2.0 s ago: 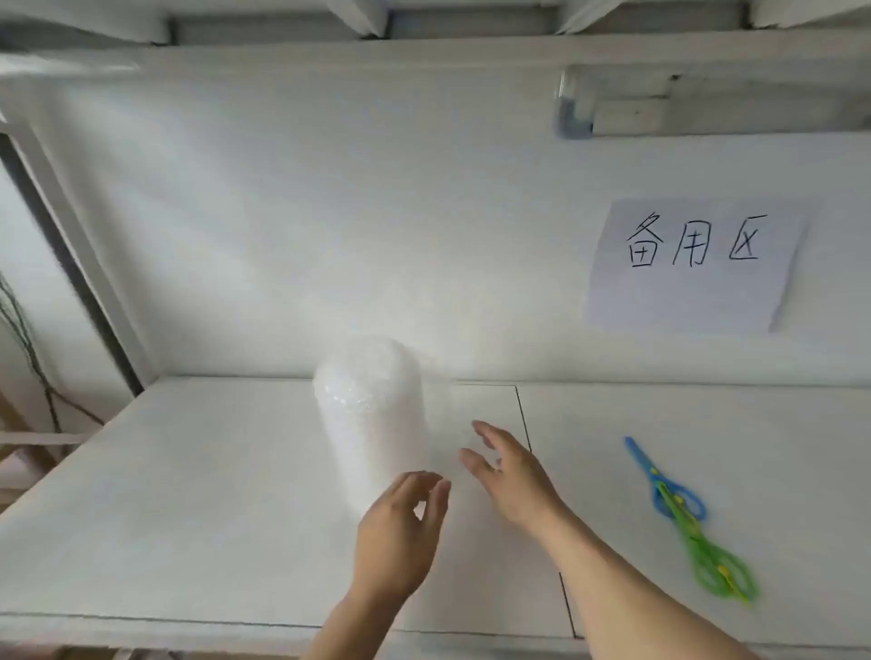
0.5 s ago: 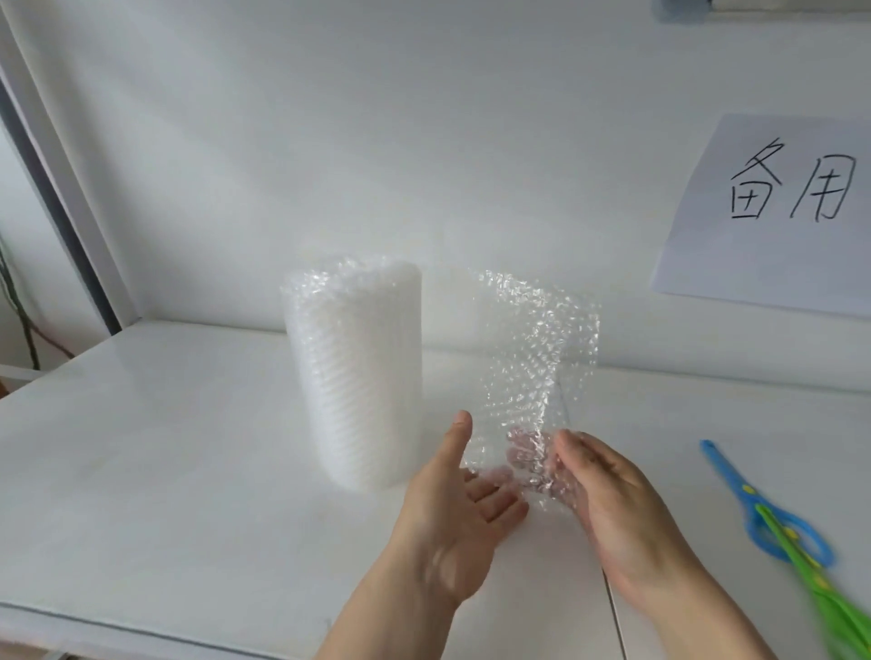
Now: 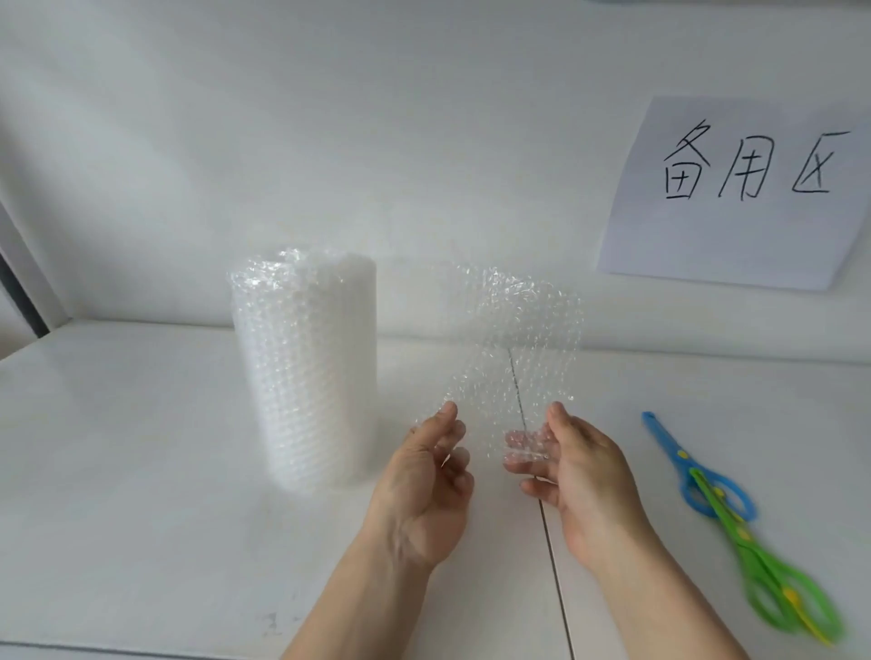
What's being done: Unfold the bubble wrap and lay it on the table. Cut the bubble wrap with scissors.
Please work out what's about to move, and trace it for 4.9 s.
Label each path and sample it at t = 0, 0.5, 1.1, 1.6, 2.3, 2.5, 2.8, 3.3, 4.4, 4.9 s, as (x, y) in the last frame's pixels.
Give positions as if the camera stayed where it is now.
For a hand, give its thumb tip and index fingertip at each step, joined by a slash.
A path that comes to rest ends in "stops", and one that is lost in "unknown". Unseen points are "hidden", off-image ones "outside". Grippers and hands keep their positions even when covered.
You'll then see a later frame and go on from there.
bubble wrap roll: (308, 370) (310, 372) (312, 379) (309, 393) (313, 395) stops
green scissors: (759, 565) (759, 565) (759, 565) (759, 565) (759, 565) (759, 565) (782, 575) (775, 577) (612, 577) (586, 573)
left hand: (467, 410)/(455, 420) (464, 401)/(460, 400) (477, 390)/(469, 398) (445, 391)/(438, 392) (497, 411)/(494, 414) (498, 405)/(500, 407) (508, 412)/(515, 416) (514, 417)/(517, 418) (522, 421)/(526, 424) (506, 405)/(506, 409)
right hand: (554, 401)/(543, 434) (537, 406)/(534, 424) (530, 438)/(528, 406) (570, 400)/(541, 424) (602, 424)/(593, 470) (679, 475)/(692, 509) (765, 588)/(791, 595) (749, 593)/(787, 585) (578, 580)/(579, 574) (553, 589)/(548, 585)

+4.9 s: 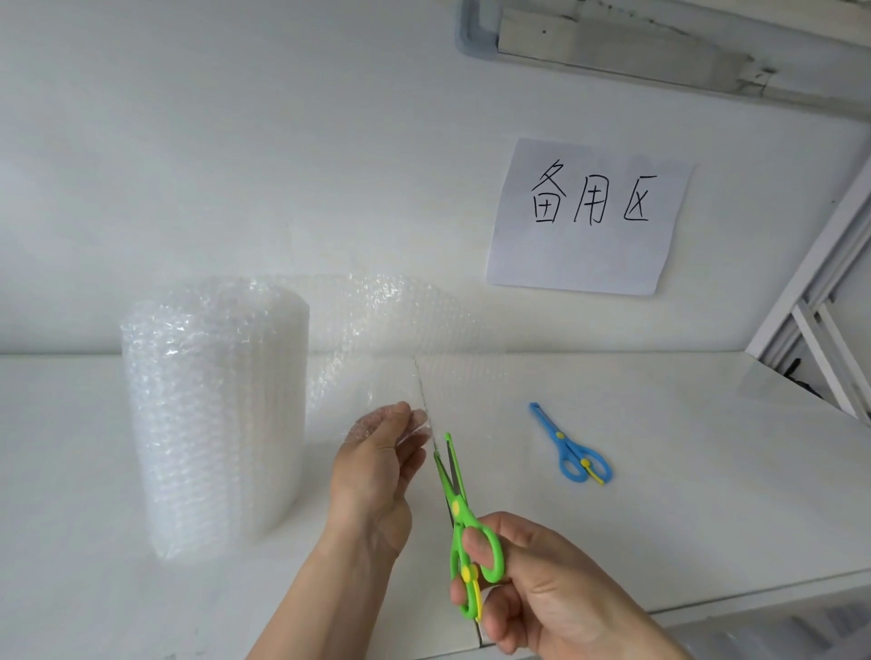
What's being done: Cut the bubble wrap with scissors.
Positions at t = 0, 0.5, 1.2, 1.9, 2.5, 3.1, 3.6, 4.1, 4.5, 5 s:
green scissors: (465, 525) (454, 497) (459, 487) (457, 484) (455, 471) (458, 450) (458, 446) (457, 430) (460, 416) (466, 405)
left hand: (410, 407)/(410, 411) (428, 418)/(425, 421) (442, 419)/(437, 427) (444, 424)/(437, 433) (447, 423)/(440, 438) (446, 422)/(441, 430) (444, 420)/(443, 436) (452, 421)/(457, 436) (444, 422)/(457, 432) (444, 425)/(456, 430)
right hand: (451, 557)/(450, 561) (441, 519)/(438, 524) (442, 504)/(434, 509) (444, 497)/(439, 501) (441, 483)/(440, 488) (447, 454)/(442, 464) (444, 453)/(440, 461) (443, 437)/(444, 447) (448, 421)/(447, 429) (454, 410)/(453, 419)

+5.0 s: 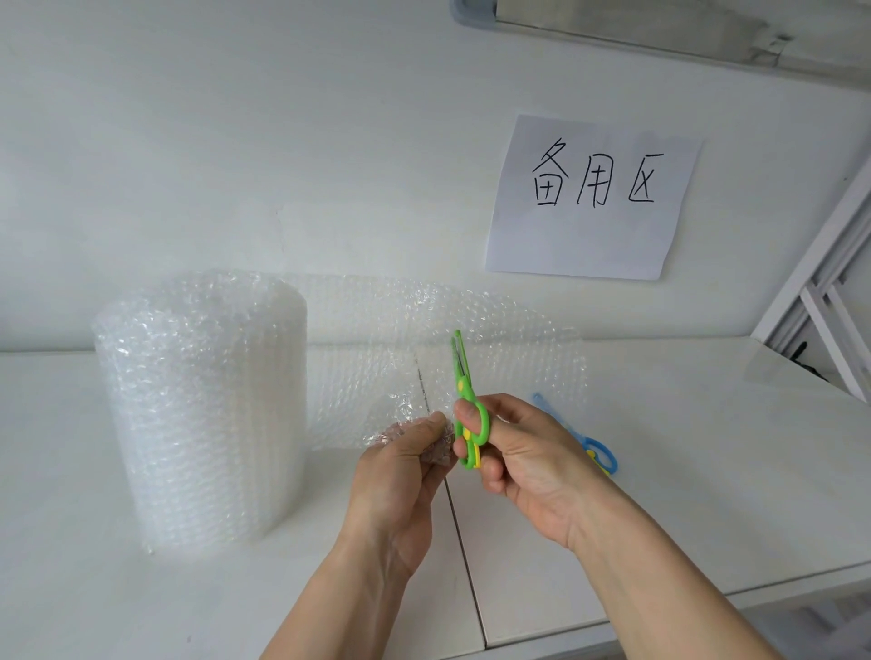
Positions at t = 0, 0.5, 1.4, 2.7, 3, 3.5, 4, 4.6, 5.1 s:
green scissors: (467, 399) (471, 384) (475, 362) (483, 331) (489, 327) (498, 345) (554, 420) (606, 456) (591, 455)
left hand: (444, 419)/(457, 424) (446, 427)/(451, 430) (449, 431)/(452, 436) (450, 435)/(451, 438) (449, 436)/(448, 440) (445, 434)/(450, 437) (442, 426)/(443, 430) (440, 420)/(448, 427) (464, 432)/(466, 432)
right hand: (454, 405)/(454, 413) (457, 388)/(456, 398) (461, 363)/(463, 377) (473, 333)/(471, 346) (478, 328)/(475, 343) (482, 354)/(498, 364) (536, 445)/(547, 448) (614, 483)/(617, 488) (609, 473)/(613, 480)

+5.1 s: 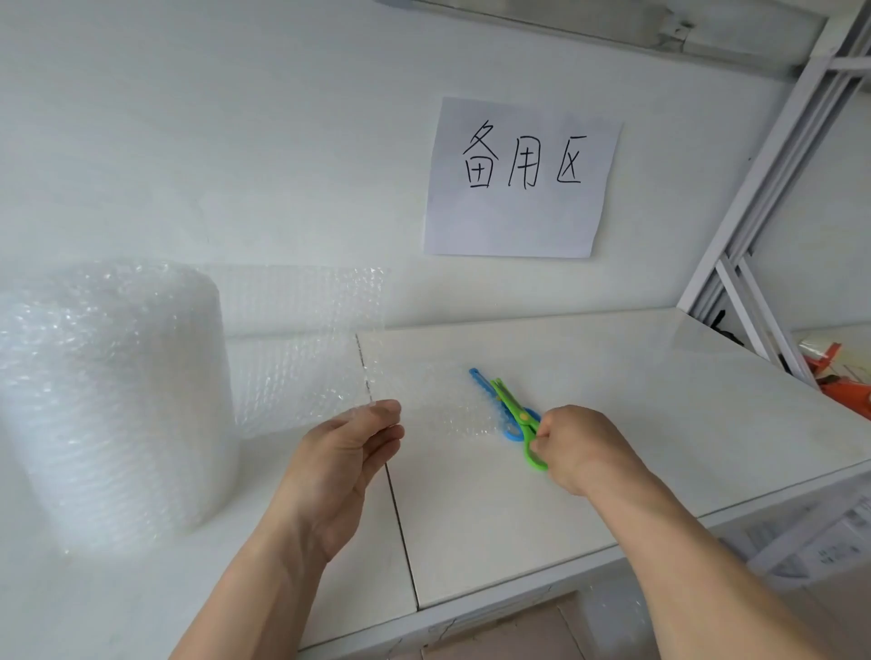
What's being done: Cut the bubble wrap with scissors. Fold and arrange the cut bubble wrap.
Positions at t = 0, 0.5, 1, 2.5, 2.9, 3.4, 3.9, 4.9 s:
green scissors: (524, 425) (530, 420) (547, 435) stops
bubble wrap piece: (442, 406) (442, 406) (436, 477) (394, 522) (389, 511) (390, 518) (402, 507) (392, 553)
left hand: (396, 411)/(400, 411) (357, 438)/(371, 432) (334, 507)/(350, 489) (340, 527)/(321, 490) (333, 473)/(306, 462) (328, 509)/(320, 479) (344, 513)/(343, 488) (364, 521)/(300, 477)
right hand: (540, 439)/(545, 445) (531, 433)/(535, 430) (487, 460)/(478, 448) (442, 492)/(446, 507) (437, 466)/(443, 480) (445, 466)/(450, 475) (454, 469)/(459, 463) (410, 529)/(433, 464)

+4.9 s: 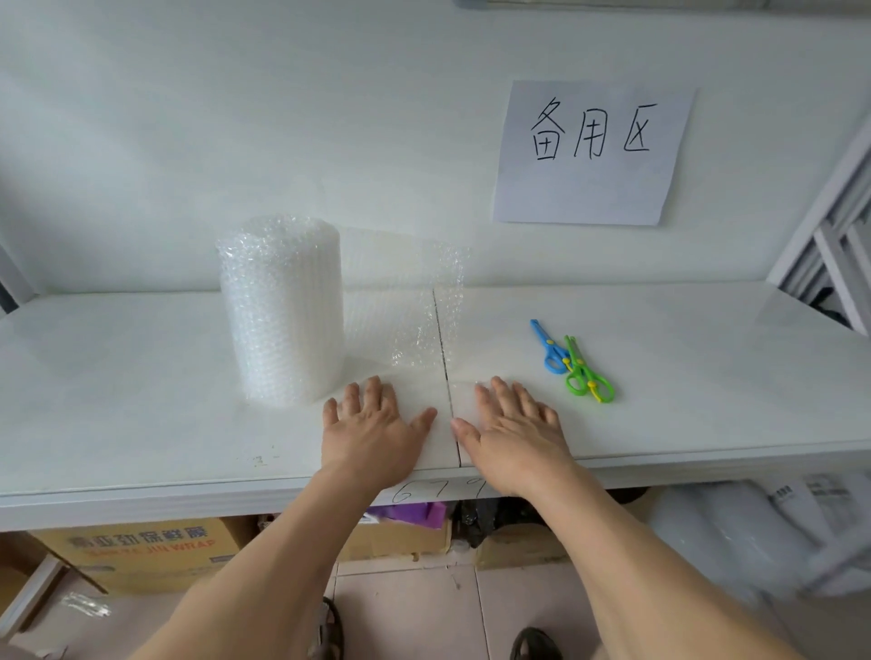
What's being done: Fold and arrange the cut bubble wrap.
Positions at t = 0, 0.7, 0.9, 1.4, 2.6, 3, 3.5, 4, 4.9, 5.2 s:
bubble wrap roll: (283, 310) (283, 310) (283, 310) (283, 310) (283, 310) (280, 310) (291, 299) (261, 302) stops
bubble wrap piece: (444, 425) (501, 352) (570, 314) (626, 299) (615, 308) stops
left hand: (426, 407)/(384, 379) (476, 356)/(450, 326) (531, 312)/(510, 283) (590, 291)/(574, 269) (409, 356)/(406, 359) (385, 337)/(383, 351) (367, 309)/(377, 335) (376, 322)/(374, 332) (397, 331)/(381, 330) (379, 316)/(387, 319)
right hand: (459, 416)/(483, 382) (529, 373)/(535, 378) (600, 334)/(614, 330) (659, 309)/(672, 301) (433, 329)/(462, 319) (431, 325)/(438, 355) (474, 309)/(472, 335) (488, 318)/(485, 337) (448, 231)/(493, 176) (393, 247)/(419, 262)

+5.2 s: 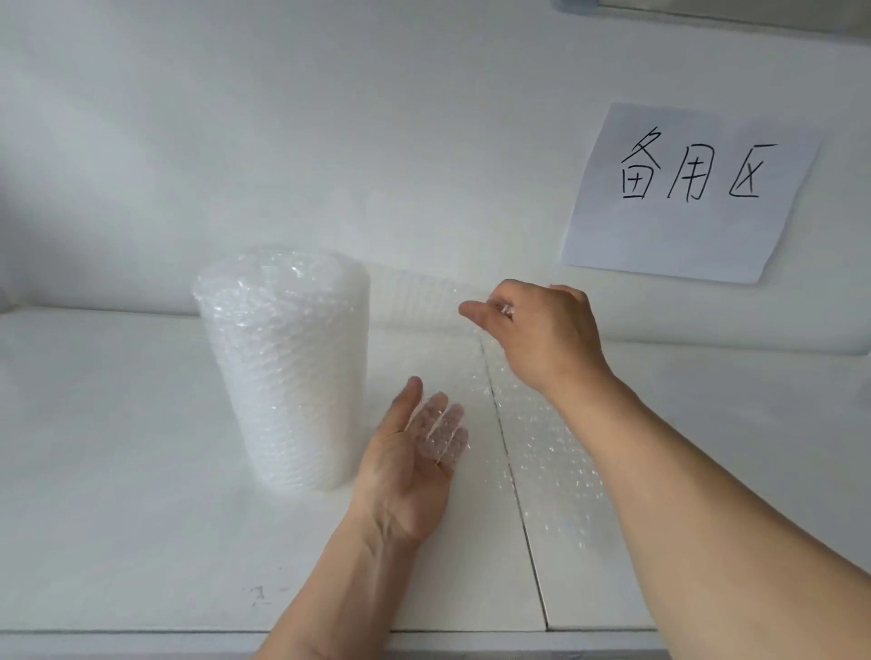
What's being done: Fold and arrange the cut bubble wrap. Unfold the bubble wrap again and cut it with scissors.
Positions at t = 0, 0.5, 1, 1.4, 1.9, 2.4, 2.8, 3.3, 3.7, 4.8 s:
bubble wrap roll: (288, 367) (319, 376) (290, 381) stops
green scissors: (706, 485) (706, 485) (706, 485) (690, 471) (670, 465) (589, 459) (536, 507) (526, 459) (533, 454) (518, 433)
left hand: (434, 384)/(445, 389) (439, 387)/(458, 394) (441, 378)/(460, 388) (445, 383)/(466, 401) (463, 397)/(466, 410) (476, 397)/(473, 400) (472, 387)/(471, 393) (491, 386)/(484, 393) (493, 388)/(486, 396) (500, 394)/(497, 403)
right hand: (464, 298)/(490, 317) (479, 297)/(502, 294) (602, 394)/(627, 376) (678, 478)/(698, 483) (675, 490)/(682, 490) (571, 482)/(575, 467) (514, 499)/(519, 518) (515, 471)/(502, 467) (518, 470)/(511, 464) (506, 449)/(496, 441)

